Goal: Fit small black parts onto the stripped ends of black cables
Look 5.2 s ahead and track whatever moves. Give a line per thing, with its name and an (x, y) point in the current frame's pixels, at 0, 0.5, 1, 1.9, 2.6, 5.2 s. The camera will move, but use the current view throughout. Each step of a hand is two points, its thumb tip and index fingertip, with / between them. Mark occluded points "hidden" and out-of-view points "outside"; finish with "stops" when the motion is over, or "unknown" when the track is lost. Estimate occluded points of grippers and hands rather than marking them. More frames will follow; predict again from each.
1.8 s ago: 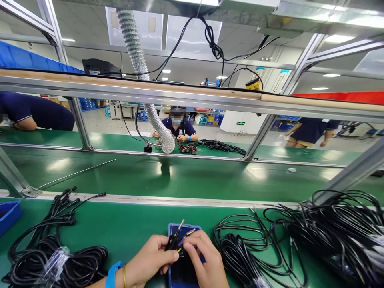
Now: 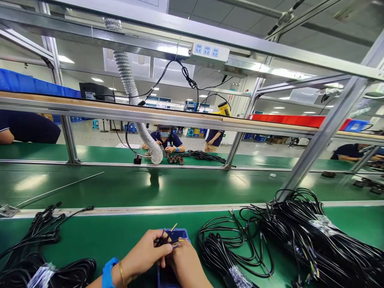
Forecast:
left hand: (176, 247)/(170, 250) (174, 242)/(169, 247) (173, 241)/(162, 247) (174, 246)/(165, 252) (174, 244)/(166, 249) unknown
right hand: (170, 255)/(165, 261) (175, 246)/(169, 249) (181, 243)/(175, 243) (179, 241)/(180, 241) (176, 244)/(176, 249) unknown

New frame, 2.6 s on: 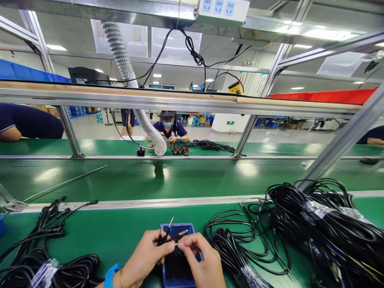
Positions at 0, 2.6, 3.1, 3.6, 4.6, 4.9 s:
bunch of black cables with stripped ends: (164, 239) hidden hidden (171, 233) (168, 238) (167, 239)

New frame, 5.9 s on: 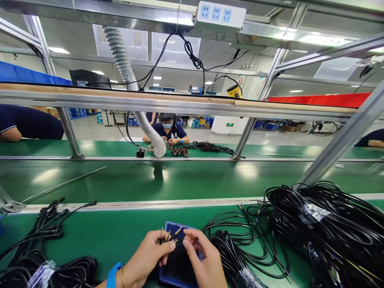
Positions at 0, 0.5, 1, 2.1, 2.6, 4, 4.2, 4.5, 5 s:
bunch of black cables with stripped ends: (166, 240) (166, 243) (167, 240) (167, 244) (166, 246) (161, 229) (161, 232) (168, 236) (165, 236)
left hand: (178, 241)/(171, 246) (178, 248)/(171, 249) (178, 241)/(172, 246) (180, 250)/(170, 248) (177, 257)/(172, 252) (170, 235)/(172, 231) (175, 241)/(174, 241) (176, 245)/(170, 247) (175, 242)/(171, 244)
right hand: (186, 240)/(182, 235) (186, 242)/(183, 242) (189, 243)/(182, 229) (189, 240)/(187, 228) (187, 245)/(186, 247) unknown

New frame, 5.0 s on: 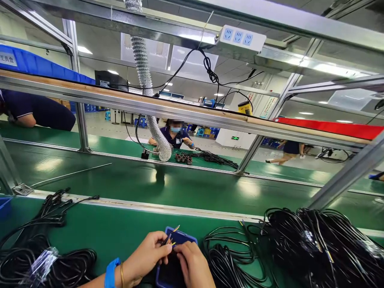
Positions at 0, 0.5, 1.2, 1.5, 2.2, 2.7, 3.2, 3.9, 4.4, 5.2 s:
left hand: (176, 247)/(171, 249) (178, 248)/(171, 249) (177, 250)/(170, 252) (177, 256)/(171, 255) (177, 257)/(172, 258) (174, 259)/(173, 255) (172, 260)/(166, 251) (174, 243)/(170, 246) (175, 248)/(170, 252) (178, 249)/(171, 250)
right hand: (181, 253)/(172, 255) (186, 249)/(177, 245) (184, 246)/(181, 242) (184, 245)/(183, 246) (182, 245)/(180, 246) (177, 248)/(176, 254) (173, 256)/(171, 253) (171, 266)/(165, 264) (171, 259)/(165, 260) (184, 245)/(179, 250)

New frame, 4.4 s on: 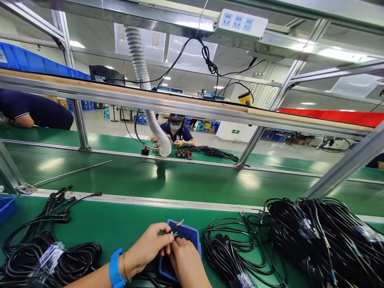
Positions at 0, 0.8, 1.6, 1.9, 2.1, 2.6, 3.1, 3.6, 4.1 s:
bunch of black cables with stripped ends: (169, 233) (172, 236) (171, 235) (171, 237) (171, 237) (172, 237) (173, 238) stops
left hand: (177, 239)/(172, 243) (180, 240)/(173, 241) (180, 239)/(172, 243) (180, 242)/(172, 243) (180, 243)/(172, 243) (180, 244)/(172, 245) (179, 245)/(173, 247) (179, 248)/(174, 249) (180, 249)/(175, 249)
right hand: (174, 250)/(168, 251) (185, 236)/(181, 241) (188, 241)/(183, 232) (189, 242)/(183, 235) (189, 242)/(183, 238) (190, 244)/(184, 246) (187, 237)/(188, 232) (186, 241)/(188, 239) (187, 243)/(187, 247)

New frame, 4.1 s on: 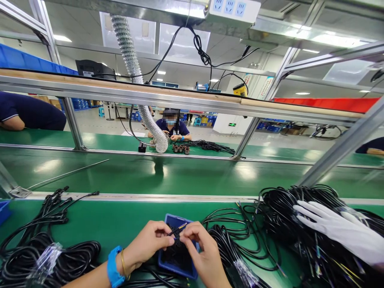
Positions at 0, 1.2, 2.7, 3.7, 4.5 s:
left hand: (177, 242)/(173, 243) (173, 223)/(175, 227) (177, 234)/(175, 239) (179, 233)/(174, 239) (179, 239)/(175, 243)
right hand: (185, 236)/(184, 240) (175, 242)/(169, 238) (187, 233)/(182, 235) (189, 231)/(185, 225) (186, 231)/(186, 232)

